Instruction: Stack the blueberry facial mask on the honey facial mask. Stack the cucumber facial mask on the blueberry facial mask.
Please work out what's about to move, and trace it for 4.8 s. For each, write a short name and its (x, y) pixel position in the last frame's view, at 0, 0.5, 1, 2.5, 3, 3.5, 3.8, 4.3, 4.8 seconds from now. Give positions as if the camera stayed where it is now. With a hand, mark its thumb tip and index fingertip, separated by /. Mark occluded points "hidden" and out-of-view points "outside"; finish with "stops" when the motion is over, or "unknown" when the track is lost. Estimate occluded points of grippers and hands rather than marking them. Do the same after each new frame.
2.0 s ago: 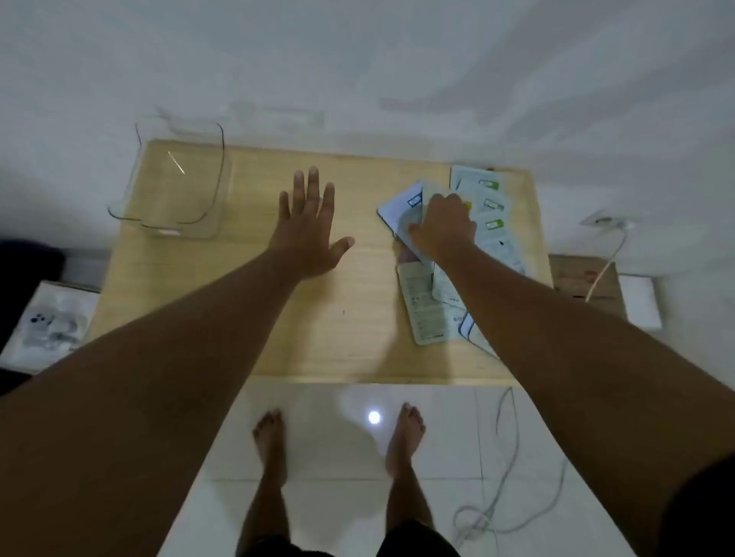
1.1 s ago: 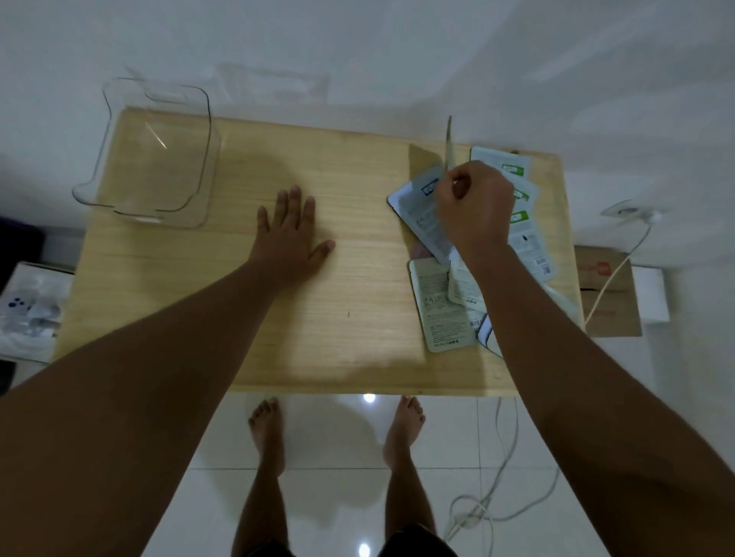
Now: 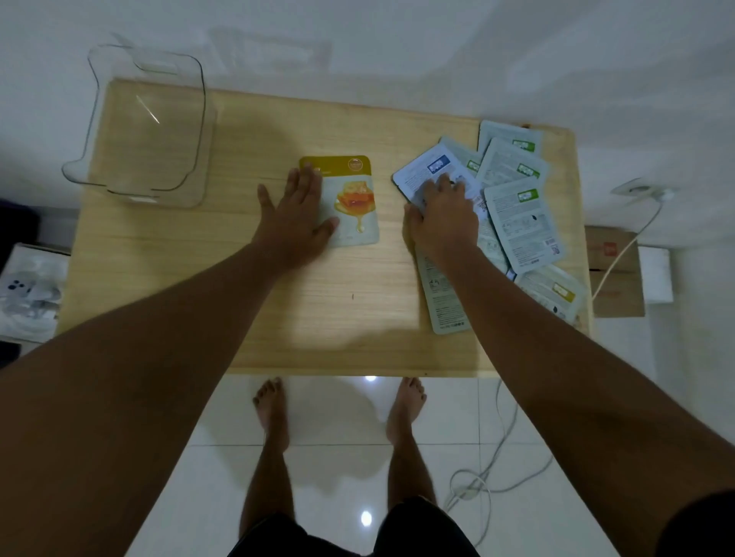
blue blueberry mask packet: (436, 179) (434, 181) (432, 177) (341, 247) stops
green cucumber mask packet: (464, 156) (464, 156) (464, 156) (443, 173) (429, 129) (345, 196) (338, 188) stops
green aloe vera mask packet: (523, 224) (523, 224) (523, 224) (523, 224) (523, 224) (523, 224) (523, 224) (516, 215) (461, 147)
left hand: (337, 222)/(313, 174) (331, 224)/(307, 176) (331, 223)/(307, 177) (334, 222)/(305, 176) (326, 220)/(303, 175) (314, 206)/(295, 163) (327, 219)/(309, 172) (305, 219)/(294, 182) (306, 218)/(294, 183)
right hand: (411, 205)/(433, 186) (410, 207)/(432, 196) (442, 184)/(444, 168) (420, 195)/(434, 201) (444, 158)/(446, 166) (377, 222)/(385, 233) (401, 203)/(417, 192) (454, 194)/(471, 205) (479, 159)/(485, 165)

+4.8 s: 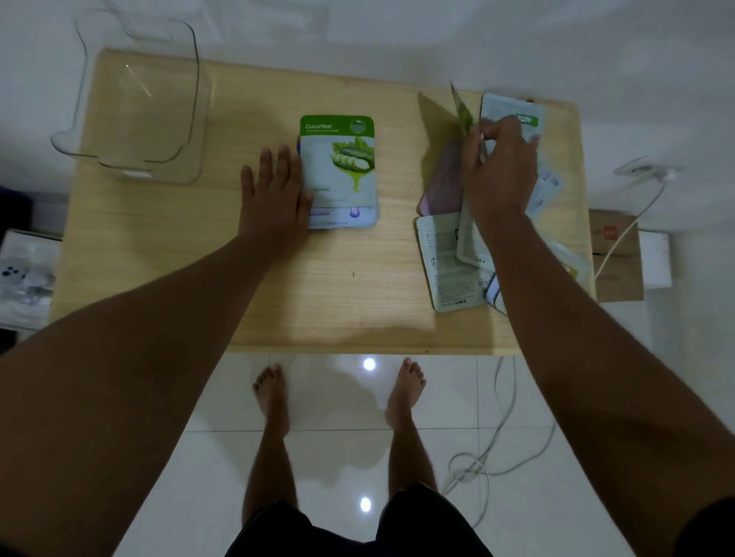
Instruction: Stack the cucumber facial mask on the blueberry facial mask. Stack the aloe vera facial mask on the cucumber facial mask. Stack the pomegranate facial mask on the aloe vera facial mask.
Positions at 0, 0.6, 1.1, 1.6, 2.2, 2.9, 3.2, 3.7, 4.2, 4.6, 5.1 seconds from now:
green aloe vera mask packet: (465, 118) (345, 166) (345, 166) (345, 166) (345, 166) hidden hidden hidden hidden hidden hidden
green cucumber mask packet: (537, 186) (537, 186) (519, 162) (474, 141) (375, 104) (338, 171) (337, 168) (337, 168) (337, 168) hidden hidden
pink pomegranate mask packet: (443, 184) (443, 184) (443, 184) (443, 184) (443, 184) (443, 184) (458, 161) (452, 144) (374, 151) (334, 168) (343, 169)
green aloe vera mask packet: (513, 115) (513, 115) (513, 115) (513, 115) (513, 115) (513, 115) (513, 115) (513, 115) (513, 115) (513, 115) (491, 127)
left hand: (305, 194)/(293, 158) (307, 193)/(295, 159) (304, 188)/(296, 158) (306, 189)/(296, 160) (306, 189)/(296, 158) (314, 194)/(295, 157) (313, 186)/(297, 157) (313, 187)/(296, 155) (306, 180)/(296, 155) (319, 189)/(298, 153) (317, 190)/(297, 156)
right hand: (484, 128)/(490, 135) (378, 181)/(386, 187) (466, 170)/(500, 160) (480, 150)/(481, 161) (408, 112)/(395, 119) (362, 153)/(383, 138) (410, 182)/(460, 174) (441, 165)/(443, 174) (420, 158)/(410, 153) (347, 183)/(351, 158) (436, 158)/(476, 132)

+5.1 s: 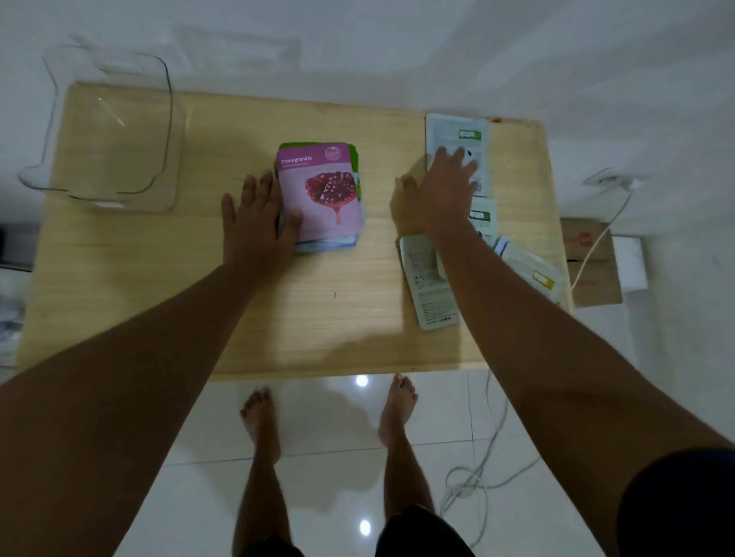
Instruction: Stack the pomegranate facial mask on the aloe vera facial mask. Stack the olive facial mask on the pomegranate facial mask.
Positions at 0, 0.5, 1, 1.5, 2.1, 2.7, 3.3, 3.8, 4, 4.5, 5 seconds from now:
green aloe vera mask packet: (458, 149) (434, 153) (400, 127) (316, 192) (319, 191) (319, 191) (319, 191) hidden hidden hidden hidden
green olive mask packet: (480, 224) (480, 224) (480, 224) (480, 224) (480, 224) (451, 210) (327, 189) (309, 201) (320, 199) stops
green olive mask packet: (427, 284) (427, 284) (427, 284) (427, 284) (427, 284) (427, 284) (427, 284) (427, 284) (427, 284) (434, 266) (394, 188)
left hand: (295, 213)/(274, 181) (295, 212)/(275, 180) (296, 213)/(275, 179) (287, 206)/(271, 178) (292, 209)/(276, 180) (292, 208)/(276, 178) (281, 201)/(274, 177) (300, 210)/(279, 176) (297, 207)/(276, 177) (293, 206)/(277, 176) (289, 204)/(277, 177)
right hand: (411, 178)/(447, 152) (429, 178)/(440, 176) (426, 142)/(426, 151) (355, 199)/(359, 183) (398, 212)/(419, 183) (439, 204)/(434, 207) (365, 155)/(358, 146) (327, 185)/(332, 169) (353, 205)/(400, 177) (394, 252)/(401, 251) (439, 132)/(425, 142)

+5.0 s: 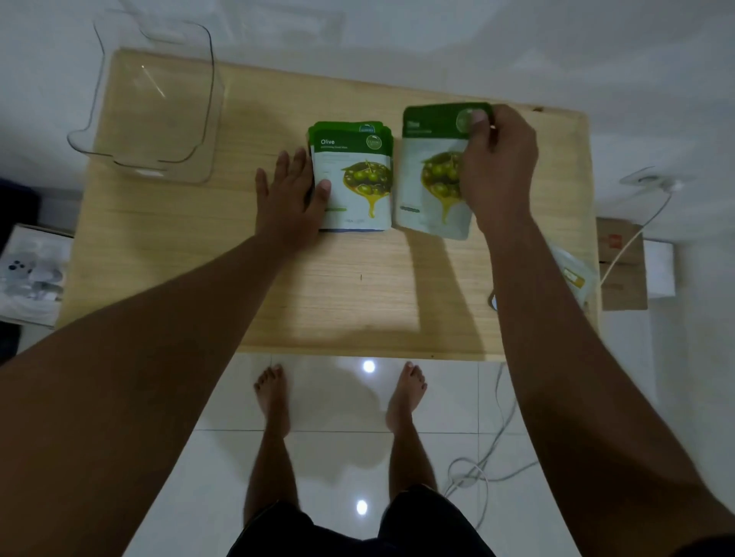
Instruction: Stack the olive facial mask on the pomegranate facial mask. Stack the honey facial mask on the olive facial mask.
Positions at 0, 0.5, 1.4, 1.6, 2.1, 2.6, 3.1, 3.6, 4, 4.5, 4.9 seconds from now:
green olive mask packet: (441, 170) (346, 183) (355, 184) (355, 184) (355, 184) (355, 184) (355, 184) hidden hidden hidden hidden
yellow honey mask packet: (573, 276) (573, 276) (573, 276) (573, 276) (564, 287) (552, 275) (502, 180) (348, 173) stops
blue blueberry mask packet: (526, 259) (526, 259) (526, 259) (526, 259) (526, 259) (526, 259) (526, 259) (526, 259) (526, 259) (555, 282) (540, 278)
left hand: (322, 183)/(311, 155) (334, 189)/(316, 157) (333, 188)/(314, 155) (336, 189)/(314, 155) (336, 190)/(313, 156) (335, 190)/(313, 156) (335, 191)/(312, 158) (332, 180)/(314, 157) (335, 190)/(312, 156) stops
right hand: (484, 116)/(467, 127) (372, 143)/(383, 113) (453, 212)/(469, 185) (499, 245)/(549, 227) (512, 264)/(525, 234) (504, 253)/(507, 253) (553, 146)/(545, 154) (378, 148)/(386, 135) (401, 173)/(429, 137) (492, 260)/(539, 251) (496, 263)/(491, 266)

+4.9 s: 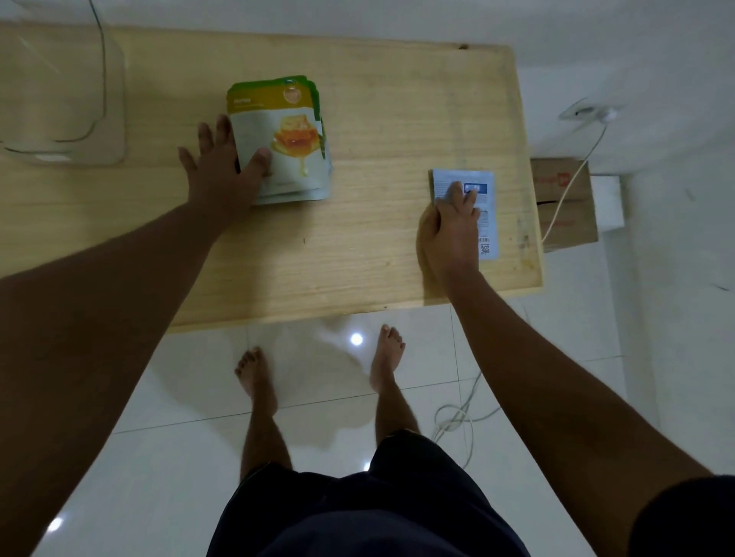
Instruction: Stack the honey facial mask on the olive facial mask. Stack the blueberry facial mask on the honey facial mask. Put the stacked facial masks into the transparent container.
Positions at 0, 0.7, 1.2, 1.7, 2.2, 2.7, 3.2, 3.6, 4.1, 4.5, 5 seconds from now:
yellow honey mask packet: (279, 139) (279, 139) (305, 98) (307, 95) (316, 85) hidden hidden hidden hidden hidden hidden
blue blueberry mask packet: (465, 214) (300, 67) (236, 120) (235, 112) (241, 90) (249, 105) (146, 11) outside outside outside outside
left hand: (264, 152)/(234, 120) (255, 150)/(234, 123) (231, 118)/(209, 126) (262, 133)/(247, 134) (273, 128)/(274, 114) (276, 109)/(258, 106) (218, 72)/(225, 66) outside outside outside outside
right hand: (436, 210)/(434, 214) (379, 75)/(372, 75) (285, 124)/(317, 110) (271, 133)/(311, 132) (264, 126)/(298, 127) (295, 126)/(292, 130) (250, 73)/(252, 59) outside outside (57, 11)/outside (52, 16)/outside

